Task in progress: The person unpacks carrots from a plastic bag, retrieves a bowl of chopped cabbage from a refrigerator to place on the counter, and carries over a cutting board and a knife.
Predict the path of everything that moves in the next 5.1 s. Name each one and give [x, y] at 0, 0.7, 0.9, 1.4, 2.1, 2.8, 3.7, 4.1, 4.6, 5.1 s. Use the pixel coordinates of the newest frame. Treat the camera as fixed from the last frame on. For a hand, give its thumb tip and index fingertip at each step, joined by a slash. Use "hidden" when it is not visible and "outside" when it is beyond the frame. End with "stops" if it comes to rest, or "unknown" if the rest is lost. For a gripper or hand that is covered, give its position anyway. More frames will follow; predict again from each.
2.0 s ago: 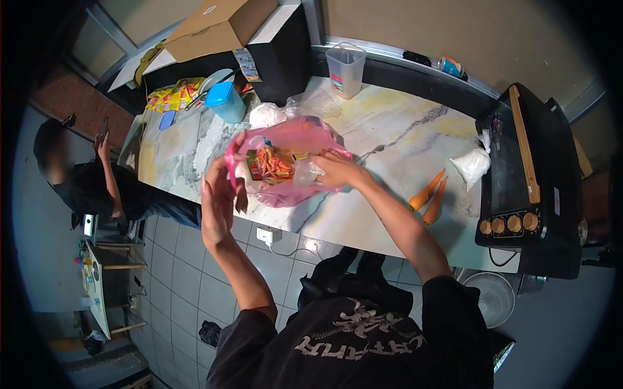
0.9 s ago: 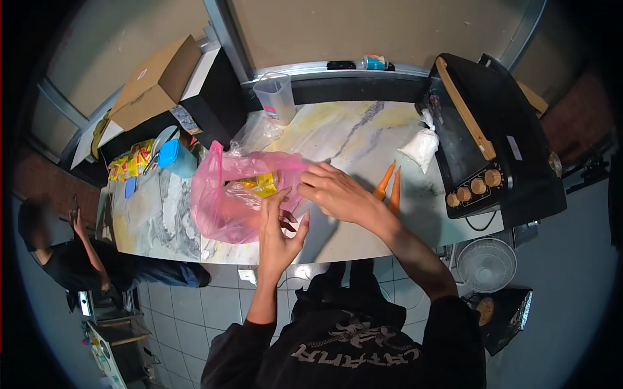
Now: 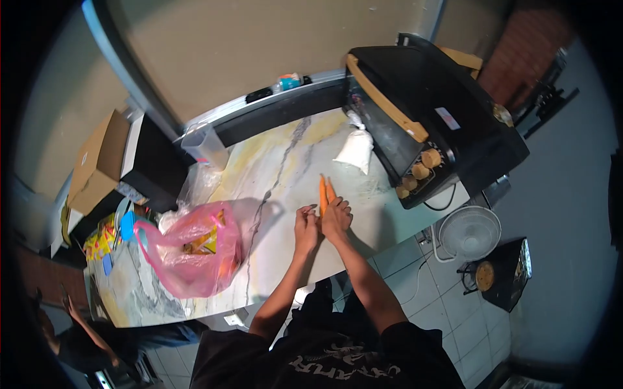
pair of orange carrots: [327, 194] [470, 91] [452, 103] [470, 116] hidden hidden hidden hidden hidden hidden
left hand: [313, 212]/[312, 207] [377, 223]/[382, 220] [380, 231]/[385, 227] [421, 244]/[422, 243] [510, 352]/[506, 353] [525, 383]/[522, 383] [550, 373]/[548, 374] unknown
right hand: [321, 215]/[339, 203] [454, 111]/[474, 99] [442, 116]/[457, 99] [492, 129]/[498, 125] [495, 366]/[493, 364] [511, 387]/[513, 386] [540, 385]/[541, 386] [536, 386]/[535, 385] [546, 380]/[546, 379] [551, 374]/[548, 376]

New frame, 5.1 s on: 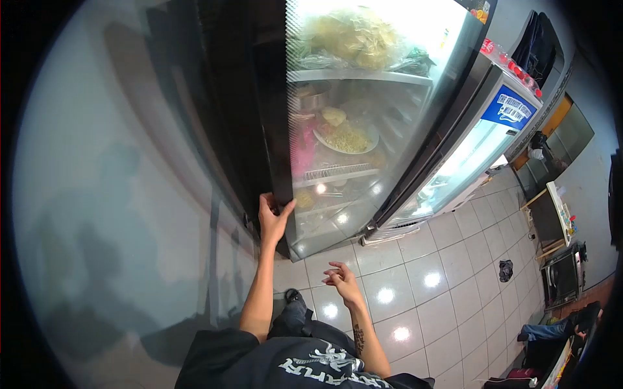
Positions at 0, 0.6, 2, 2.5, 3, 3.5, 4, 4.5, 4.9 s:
black-framed glass refrigerator door: [352, 131] [472, 168] [499, 180] [498, 181] [497, 187] [498, 203] [482, 195] [418, 138] [356, 115]
metal bowl of chopped cabbage: [308, 99] [308, 99] [307, 97] [320, 93] [368, 160] [389, 248] [349, 265] [279, 267] [260, 265]
left hand: [295, 201]/[277, 197] [344, 281]/[346, 272] [304, 92]/[302, 98] [309, 89]/[311, 91] [342, 180]/[340, 166] [358, 270]/[359, 254] [317, 291]/[328, 279] [261, 295]/[271, 289] [247, 287]/[249, 287]
right hand: [331, 273]/[330, 264] [367, 294]/[391, 290] [439, 266]/[445, 271] [413, 257]/[416, 256] [465, 278]/[473, 284] [475, 272]/[490, 265] [435, 304]/[446, 290] [337, 287]/[356, 290] [284, 234]/[300, 241]

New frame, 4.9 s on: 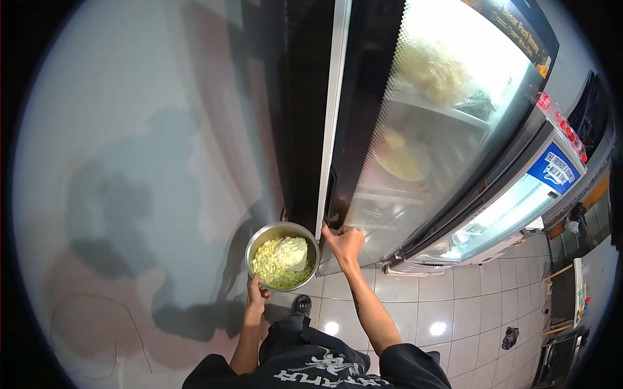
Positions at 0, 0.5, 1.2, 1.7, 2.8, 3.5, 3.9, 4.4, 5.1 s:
black-framed glass refrigerator door: [414, 136] [416, 128] [340, 76] stops
metal bowl of chopped cabbage: [282, 257] [285, 251] [373, 313] outside hidden hidden hidden hidden hidden
left hand: [258, 276]/[260, 278] [257, 268]/[260, 270] [313, 282]/[324, 275] outside unknown
right hand: [325, 224]/[339, 237] [313, 179]/[325, 191] [394, 342]/[390, 327] outside unknown

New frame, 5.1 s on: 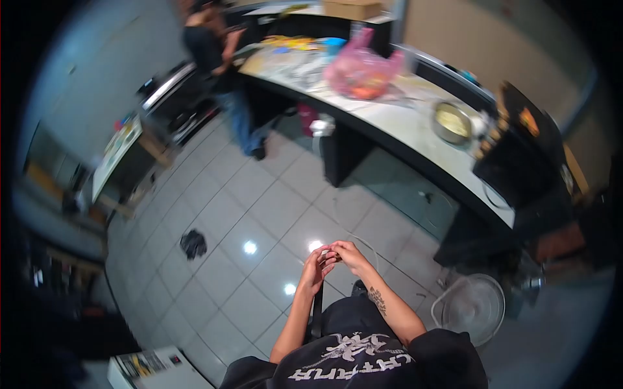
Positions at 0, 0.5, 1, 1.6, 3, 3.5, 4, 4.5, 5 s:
left hand: [319, 250]/[329, 247] [179, 353]/[182, 350] [131, 352]/[133, 352] [97, 292]/[99, 291] [75, 220]/[76, 220] [77, 195]/[77, 198] [79, 179]/[81, 179] [77, 171]/[78, 171] [76, 177]/[76, 177]
right hand: [333, 246]/[327, 249] [195, 343]/[195, 345] [139, 334]/[141, 337] [105, 280]/[106, 283] [82, 219]/[81, 216] [81, 190]/[81, 191] [81, 177]/[81, 176] [80, 168]/[80, 169] [77, 170]/[77, 170]

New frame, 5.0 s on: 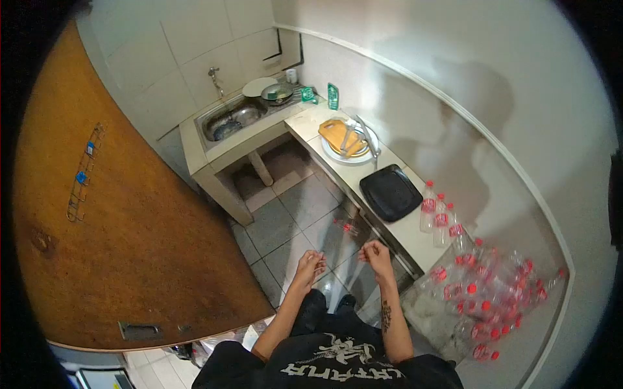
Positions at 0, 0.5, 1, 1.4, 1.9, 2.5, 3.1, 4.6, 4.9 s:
large kitchen knife: [366, 134] [366, 134] [367, 134] [368, 138] [389, 153] [421, 195] [415, 185] [397, 180] [398, 252]
wooden cutting board: [341, 137] [341, 137] [341, 137] [341, 137] [341, 137] [341, 137] [341, 137] [366, 139] [399, 220]
bunch of metal forks and spoon: [349, 141] [349, 141] [353, 132] [354, 135] [355, 135] [397, 186] stops
left hand: [320, 254]/[318, 256] [350, 167]/[344, 159] [353, 142]/[345, 132] [347, 140]/[346, 135] [344, 144]/[345, 136] [380, 189]/[384, 181] [381, 186]/[384, 177] [353, 114]/[354, 117] [398, 185]/[396, 188]
right hand: [367, 244]/[364, 248] [378, 165]/[380, 164] [371, 149]/[375, 144] [374, 154]/[377, 149] [385, 172]/[391, 169] [402, 215]/[408, 214] [399, 203]/[403, 202] [374, 194]/[375, 194] [367, 262]/[366, 264]

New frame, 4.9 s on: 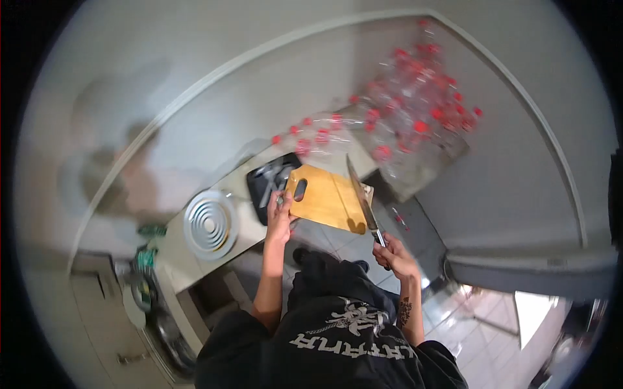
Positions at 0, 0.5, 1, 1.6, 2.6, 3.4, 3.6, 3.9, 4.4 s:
large kitchen knife: [366, 207] [492, 275] [517, 316] [494, 378] outside outside outside hidden hidden
wooden cutting board: [328, 198] [474, 256] [510, 296] [499, 356] outside outside outside outside [540, 388]
left hand: [288, 193]/[289, 194] [470, 238]/[472, 226] [520, 277]/[523, 276] [520, 350]/[514, 351] outside [537, 387]/[535, 388] [539, 386]/[537, 388] outside [546, 383]/[545, 384]
right hand: [375, 246]/[376, 246] [488, 297]/[480, 294] [510, 330]/[507, 323] [487, 382]/[489, 374] outside outside outside unknown

